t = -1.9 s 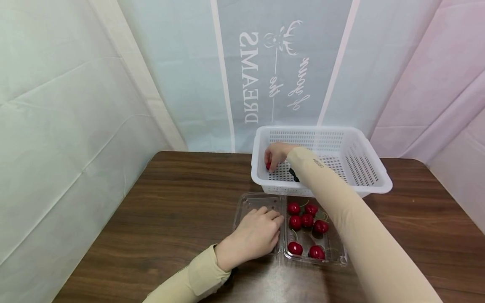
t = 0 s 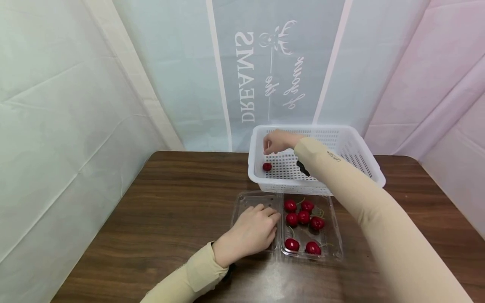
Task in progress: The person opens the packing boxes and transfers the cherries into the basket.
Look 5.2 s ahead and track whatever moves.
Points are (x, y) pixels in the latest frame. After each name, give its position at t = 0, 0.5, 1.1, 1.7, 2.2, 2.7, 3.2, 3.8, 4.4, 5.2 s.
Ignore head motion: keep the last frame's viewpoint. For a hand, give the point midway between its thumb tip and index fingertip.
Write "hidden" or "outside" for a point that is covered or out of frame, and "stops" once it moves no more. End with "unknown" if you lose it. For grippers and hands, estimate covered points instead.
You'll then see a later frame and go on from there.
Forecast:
right hand: (270, 154) (280, 151) (297, 159) (308, 172) (312, 180) (312, 190) (306, 202) (302, 218) (300, 231) (309, 242)

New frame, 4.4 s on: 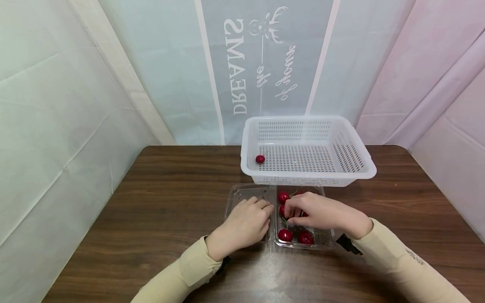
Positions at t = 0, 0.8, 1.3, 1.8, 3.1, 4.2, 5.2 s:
red cherry: (306, 238) (306, 238) (303, 237) (303, 236) (303, 233) (304, 229) (309, 216)
right hand: (292, 223) (302, 234) (307, 238) (308, 238) (308, 237) (307, 234) (311, 219)

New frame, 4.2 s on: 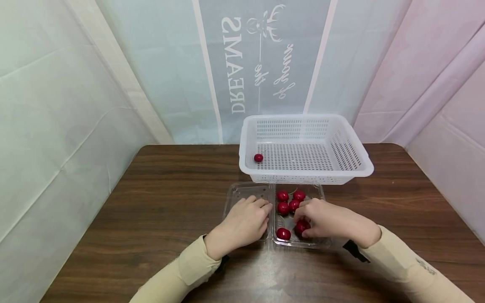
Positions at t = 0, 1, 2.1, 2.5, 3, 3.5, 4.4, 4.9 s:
red cherry: (302, 227) (308, 215) (309, 190) (311, 184) (308, 175) (301, 168) (291, 157) (284, 154)
right hand: (305, 232) (310, 218) (311, 195) (312, 188) (309, 179) (303, 172) (293, 162) (286, 158)

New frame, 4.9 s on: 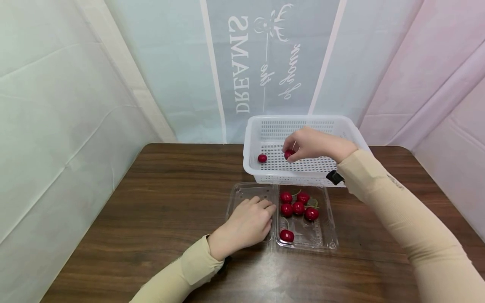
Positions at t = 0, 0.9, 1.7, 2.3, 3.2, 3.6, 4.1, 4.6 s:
red cherry: (289, 155) (280, 147) (274, 144) (273, 144) (273, 150) (272, 154) (272, 157) (270, 158)
right hand: (291, 159) (282, 151) (278, 147) (277, 147) (277, 153) (276, 156) (276, 159) (274, 160)

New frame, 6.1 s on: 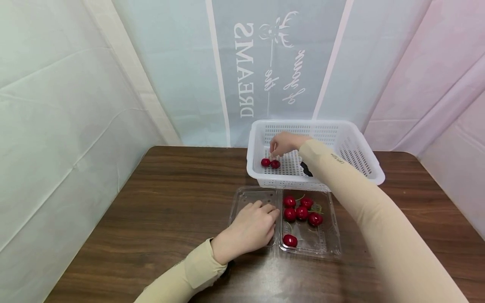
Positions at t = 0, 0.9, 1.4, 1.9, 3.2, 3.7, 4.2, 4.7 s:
right hand: (276, 156) (288, 145) (296, 146) (300, 155) (302, 187) (299, 201) (297, 212) (296, 225)

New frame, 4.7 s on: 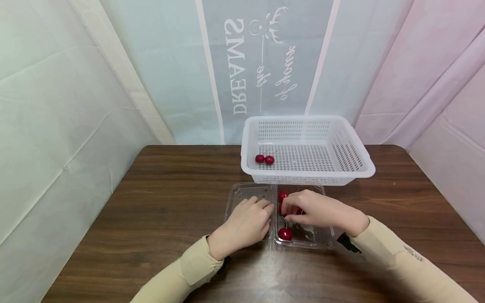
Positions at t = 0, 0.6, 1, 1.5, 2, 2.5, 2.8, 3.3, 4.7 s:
red cherry: (285, 234) (285, 234) (283, 233) (284, 231) (284, 230) (285, 230) (285, 230) (285, 229) (295, 219)
right hand: (289, 219) (289, 233) (290, 235) (291, 236) (291, 235) (289, 234) (288, 233) (288, 232) (298, 224)

